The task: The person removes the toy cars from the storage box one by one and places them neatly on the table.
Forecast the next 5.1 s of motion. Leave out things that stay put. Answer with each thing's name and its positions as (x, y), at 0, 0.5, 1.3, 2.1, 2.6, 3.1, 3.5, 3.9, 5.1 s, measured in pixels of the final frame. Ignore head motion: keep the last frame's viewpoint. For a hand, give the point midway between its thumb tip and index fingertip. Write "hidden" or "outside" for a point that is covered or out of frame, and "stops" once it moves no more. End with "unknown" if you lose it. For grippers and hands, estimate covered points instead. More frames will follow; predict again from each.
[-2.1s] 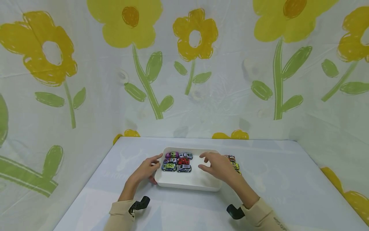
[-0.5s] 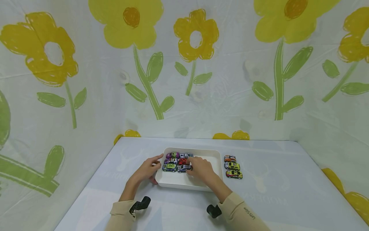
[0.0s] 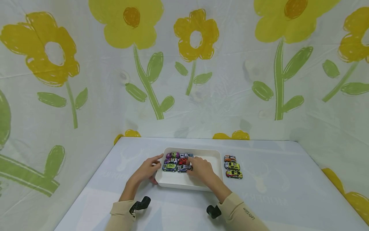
silver and dark blue toy car: (184, 168) (185, 169) (185, 168) (189, 164) (196, 160) (206, 156) (217, 154) (228, 153) (245, 160)
right hand: (186, 171) (186, 170) (186, 170) (190, 166) (196, 162) (208, 159) (219, 156) (231, 156) (248, 163)

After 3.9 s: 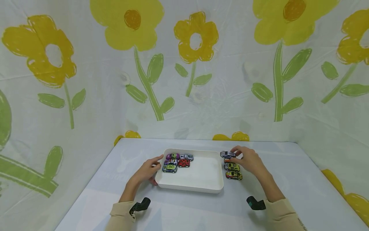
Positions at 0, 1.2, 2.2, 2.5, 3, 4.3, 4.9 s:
silver and dark blue toy car: (228, 154) (245, 161) stops
right hand: (230, 157) (248, 164) (248, 165) (248, 165) (248, 164) (243, 158) (229, 156)

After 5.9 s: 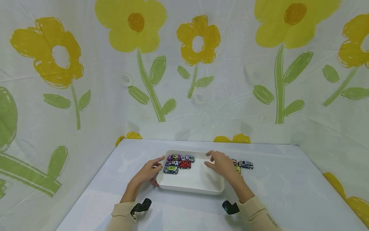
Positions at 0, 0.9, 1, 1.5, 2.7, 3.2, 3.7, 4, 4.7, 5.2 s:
red toy car: (185, 165) (185, 165) (185, 165) (185, 164) (185, 164) (186, 164) (186, 164) (186, 164) (190, 165) (194, 163)
right hand: (205, 161) (187, 164) (186, 164) (185, 164) (186, 165) (186, 165) (185, 165) (186, 165) (190, 166) (193, 165)

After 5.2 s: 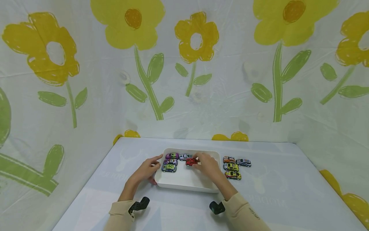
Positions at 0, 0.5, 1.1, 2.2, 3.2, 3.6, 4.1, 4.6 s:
red toy car: (192, 162) (197, 160) (207, 156) (237, 160) (245, 168) stops
right hand: (192, 163) (197, 162) (208, 159) (239, 163) (248, 170) stops

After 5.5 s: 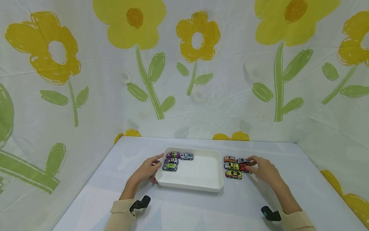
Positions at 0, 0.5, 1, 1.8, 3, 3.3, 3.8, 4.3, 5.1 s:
right hand: (246, 166) (239, 158) (228, 156) (210, 153) (193, 157) (190, 157) stops

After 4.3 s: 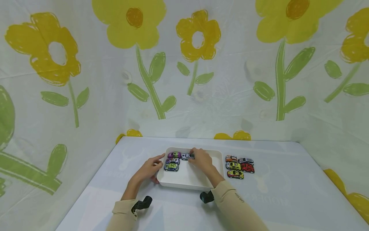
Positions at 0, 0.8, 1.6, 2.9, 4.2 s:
white and light blue toy car: (188, 157) (188, 157) (189, 159) (207, 158) (245, 166)
right hand: (188, 158) (188, 158) (190, 159) (208, 159) (248, 169)

